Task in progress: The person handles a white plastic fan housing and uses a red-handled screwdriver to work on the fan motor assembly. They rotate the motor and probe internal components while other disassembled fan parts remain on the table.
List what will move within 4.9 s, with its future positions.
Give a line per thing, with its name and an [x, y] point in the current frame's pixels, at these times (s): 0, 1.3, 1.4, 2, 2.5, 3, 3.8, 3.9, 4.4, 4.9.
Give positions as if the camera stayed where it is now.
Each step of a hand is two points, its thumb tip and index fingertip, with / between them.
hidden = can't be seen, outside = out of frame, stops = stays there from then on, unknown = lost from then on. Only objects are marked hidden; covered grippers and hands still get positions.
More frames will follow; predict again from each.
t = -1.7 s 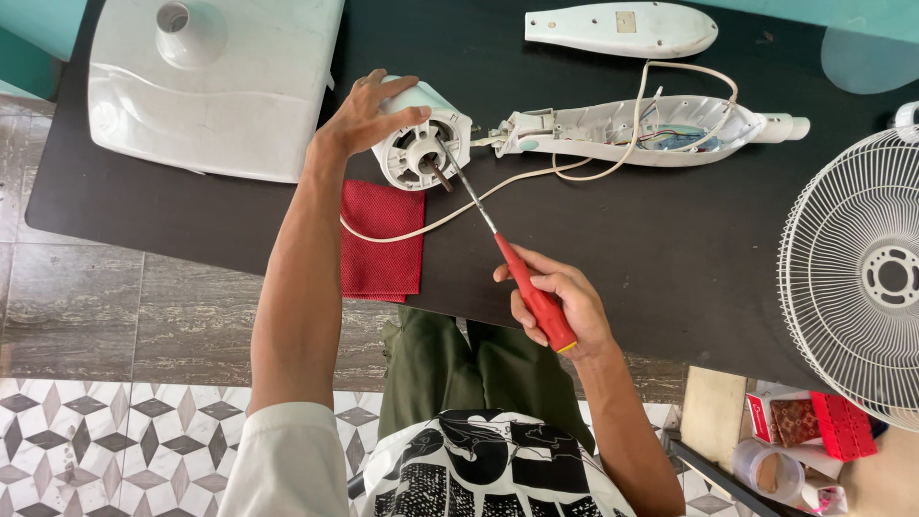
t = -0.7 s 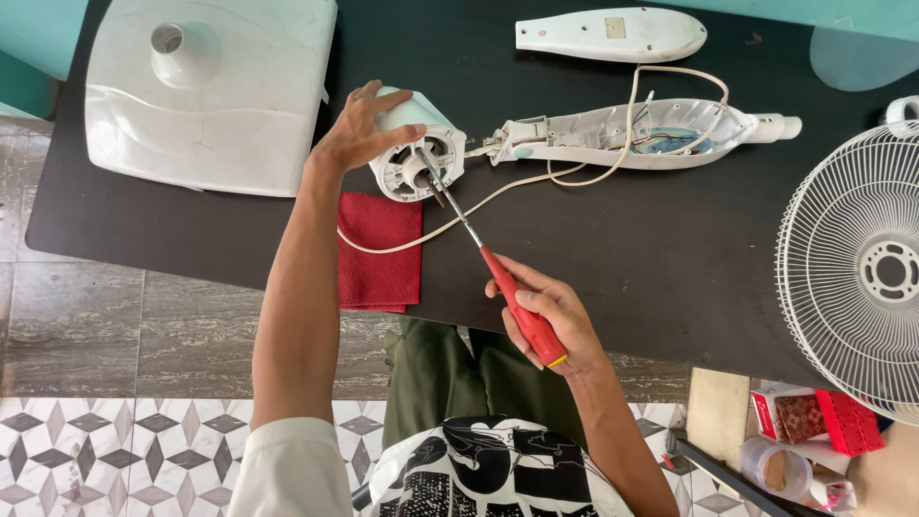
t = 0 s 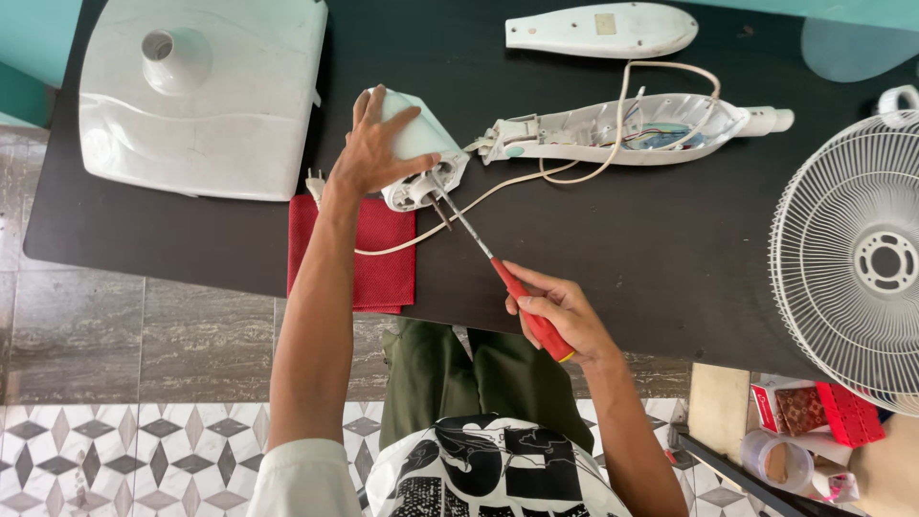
red-handled screwdriver: [503, 273] [524, 271] [525, 271] [535, 252] [537, 239] [527, 242] [529, 250] [530, 252] [541, 244] [537, 253]
left hand: [439, 164]/[416, 113] [456, 134]/[452, 113] [455, 134]/[451, 115] [436, 130]/[438, 113] [423, 123]/[423, 107] [397, 112]/[381, 95] [402, 108]/[378, 89] [398, 107]/[378, 87] [395, 108]/[384, 89] [395, 113]/[384, 93]
right hand: [525, 302]/[506, 264] [543, 298]/[524, 271] [541, 299]/[529, 270] [575, 284]/[560, 257] [563, 280]/[571, 250] [577, 271]/[560, 274] [583, 278]/[560, 278] [575, 281]/[557, 285] [574, 283]/[584, 259] [570, 290]/[569, 273]

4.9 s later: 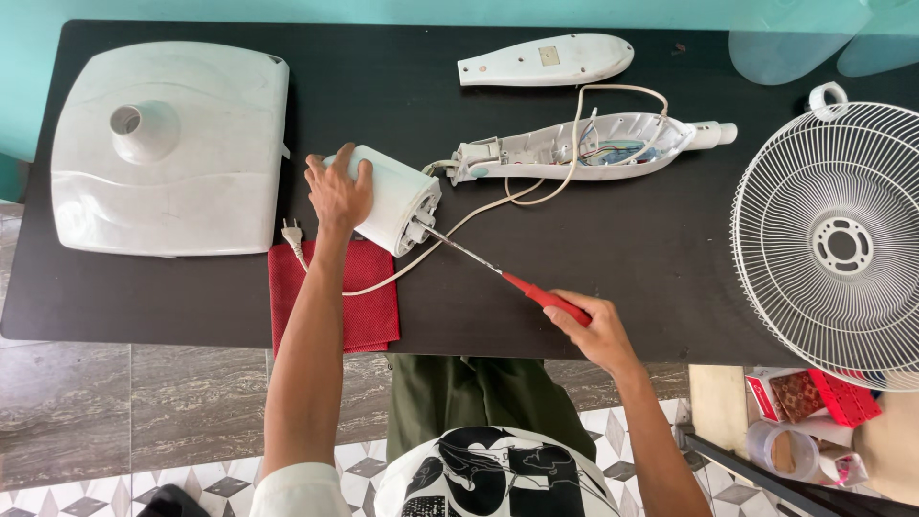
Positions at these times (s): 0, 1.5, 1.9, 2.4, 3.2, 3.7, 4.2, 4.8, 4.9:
red-handled screwdriver: [513, 279] [510, 280] [517, 266] [517, 248] [514, 255] [515, 241] [501, 258] stops
left hand: [362, 164]/[351, 146] [358, 164]/[346, 146] [358, 164]/[343, 148] [350, 159]/[335, 144] [344, 161]/[333, 146] [345, 149]/[335, 139] [340, 154]/[337, 144] stops
right hand: [548, 311]/[546, 294] [559, 307]/[546, 296] [559, 293]/[563, 272] [561, 278]/[571, 252] [556, 271]/[559, 250] [554, 266]/[558, 245] [537, 284]/[542, 280] [545, 279]/[545, 257] [537, 293]/[545, 260]

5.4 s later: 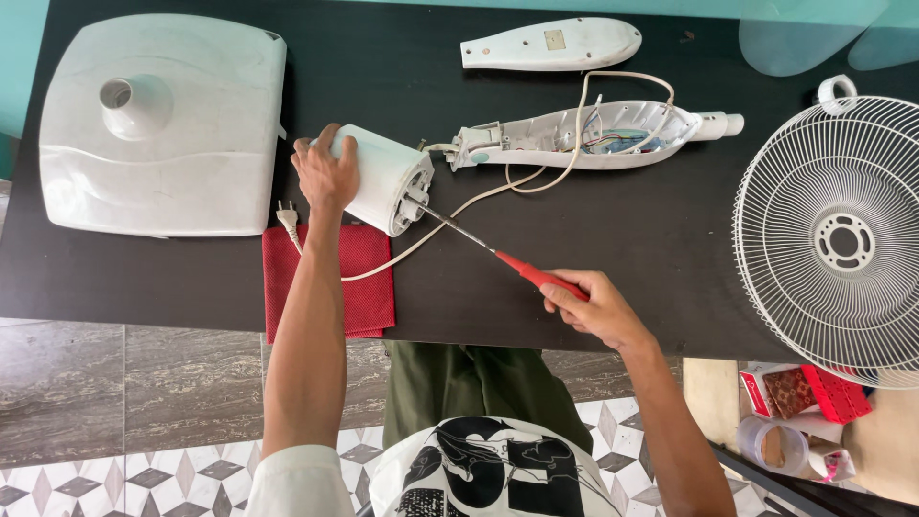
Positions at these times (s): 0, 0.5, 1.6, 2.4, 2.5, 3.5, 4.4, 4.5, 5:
red-handled screwdriver: [504, 257] [506, 258] [509, 254] [537, 254] [542, 253] [507, 260] [421, 180] [406, 179] [387, 186]
white fan motor housing: [379, 177] [378, 177] [381, 176] [377, 173] [377, 174] [367, 183] [360, 188] stops
left hand: [348, 140]/[337, 127] [346, 144]/[336, 128] [347, 145]/[346, 128] [348, 135]/[342, 119] [350, 135]/[342, 118] [336, 155]/[339, 148] [325, 162]/[325, 146] [325, 167]/[323, 144] [325, 172]/[321, 144]
right hand: [546, 287]/[536, 277] [545, 290]/[545, 262] [548, 283]/[553, 265] [565, 293]/[577, 273] [565, 294]/[577, 274] [521, 305]/[515, 288] [392, 233]/[402, 219] [389, 227]/[402, 215] [393, 228]/[404, 228]

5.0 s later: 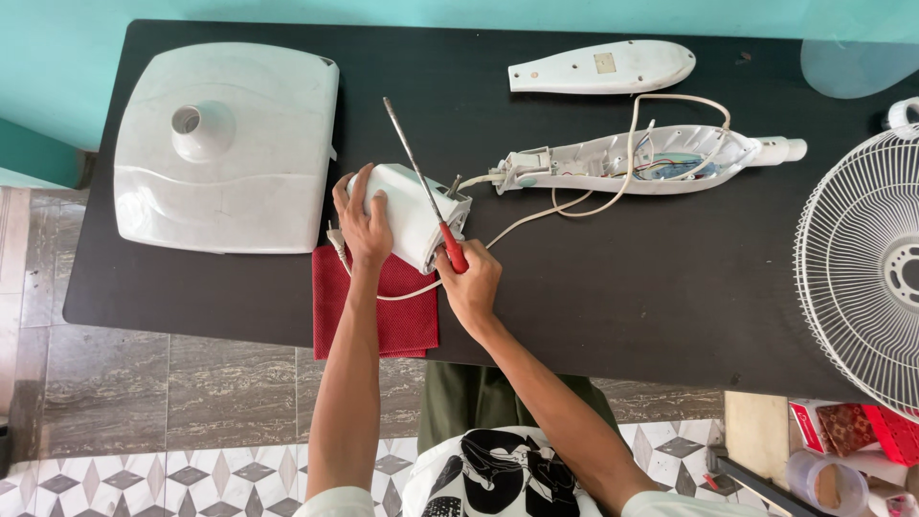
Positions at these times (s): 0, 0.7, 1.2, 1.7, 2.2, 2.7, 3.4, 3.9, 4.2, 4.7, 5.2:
red-handled screwdriver: [435, 210] [451, 194] [457, 201] [491, 244] [529, 314] [526, 312] [537, 302] [538, 300] [539, 295] [532, 324] [523, 335]
white fan motor housing: [411, 214] [409, 213] [413, 214] [415, 214] [418, 207] [417, 206] [410, 209] [415, 210] [416, 210] [425, 211] [433, 210]
left hand: [376, 195]/[373, 167] [378, 195]/[371, 167] [381, 193]/[375, 167] [383, 192]/[379, 167] [390, 181]/[383, 159] [391, 176]/[379, 160] [467, 181]/[464, 182] [466, 179]/[461, 185] [473, 176]/[460, 185] [478, 188]/[469, 191] [467, 192]/[461, 196]
right hand: [439, 250]/[450, 251] [440, 247]/[451, 253] [445, 250]/[451, 249] [505, 285]/[504, 264] [546, 342]/[546, 319] [542, 337]/[541, 312] [555, 327]/[551, 299] [556, 327]/[553, 300] [569, 329]/[556, 292] [557, 328]/[528, 328] [547, 359]/[528, 339]

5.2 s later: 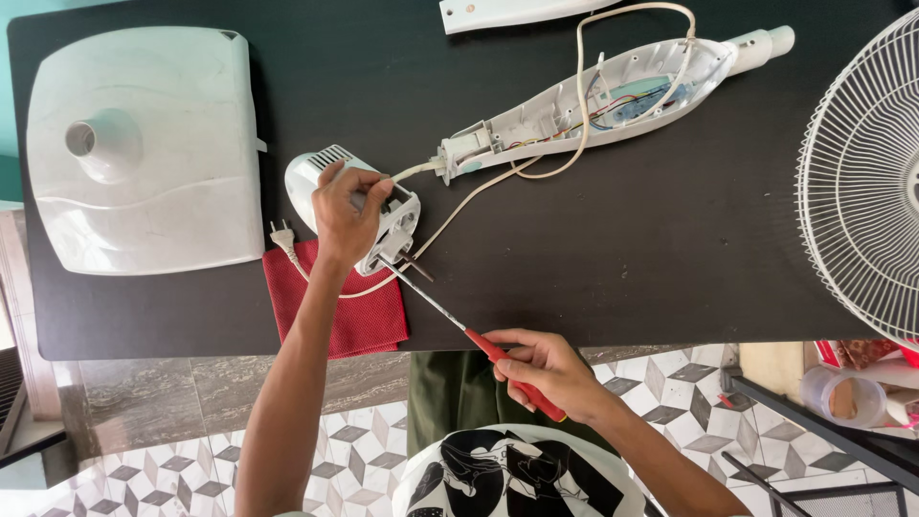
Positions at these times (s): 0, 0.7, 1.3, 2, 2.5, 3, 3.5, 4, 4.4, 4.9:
red-handled screwdriver: [475, 337] [482, 313] [480, 317] [483, 316] [482, 311] [480, 314] [478, 319] [488, 303] stops
white fan motor housing: [350, 207] [341, 200] [346, 199] [348, 201] [338, 198] [334, 198] [333, 202] [333, 203] [328, 198] [327, 196]
left hand: [387, 178]/[383, 183] [356, 171]/[357, 181] [368, 177]/[366, 171] [389, 197]/[369, 168] [383, 188]/[366, 167] [380, 186]/[364, 166] [381, 186]/[364, 166] [379, 186]/[363, 168] [375, 180]/[360, 165] [376, 174]/[360, 159]
right hand: [501, 365]/[483, 339] [527, 325]/[485, 314] [516, 365]/[500, 321] [520, 359]/[509, 320] [529, 348]/[504, 322] [524, 349]/[507, 326] [522, 356]/[504, 332] [528, 339]/[513, 307] [537, 314]/[523, 311] [530, 327]/[527, 308]

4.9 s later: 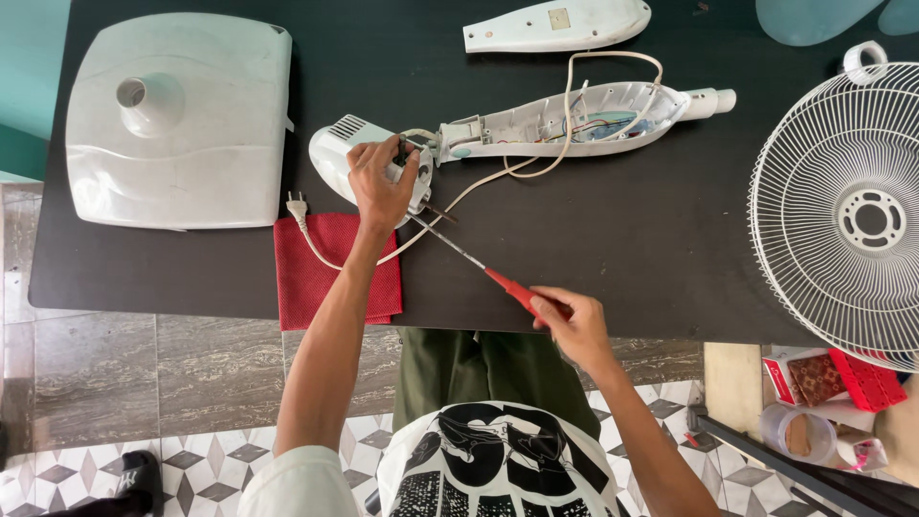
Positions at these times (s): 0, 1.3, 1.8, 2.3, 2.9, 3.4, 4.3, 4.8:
red-handled screwdriver: [494, 276] [503, 237] [501, 236] [500, 236] [486, 251] [473, 266] stops
white fan motor housing: [370, 168] [368, 154] [372, 149] [372, 147] [369, 154] stops
left hand: [414, 154]/[402, 140] [427, 132]/[420, 125] [435, 134]/[422, 131] [436, 133]/[422, 128] [424, 141]/[413, 129] [417, 134]/[408, 124] [418, 141]/[408, 126] [413, 159]/[408, 134]
right hand: [534, 298]/[532, 285] [568, 266]/[563, 272] [555, 283]/[567, 258] [556, 276]/[559, 259] [530, 294]/[549, 272] [526, 298]/[518, 319] [531, 299]/[520, 303] [514, 321]/[534, 297]

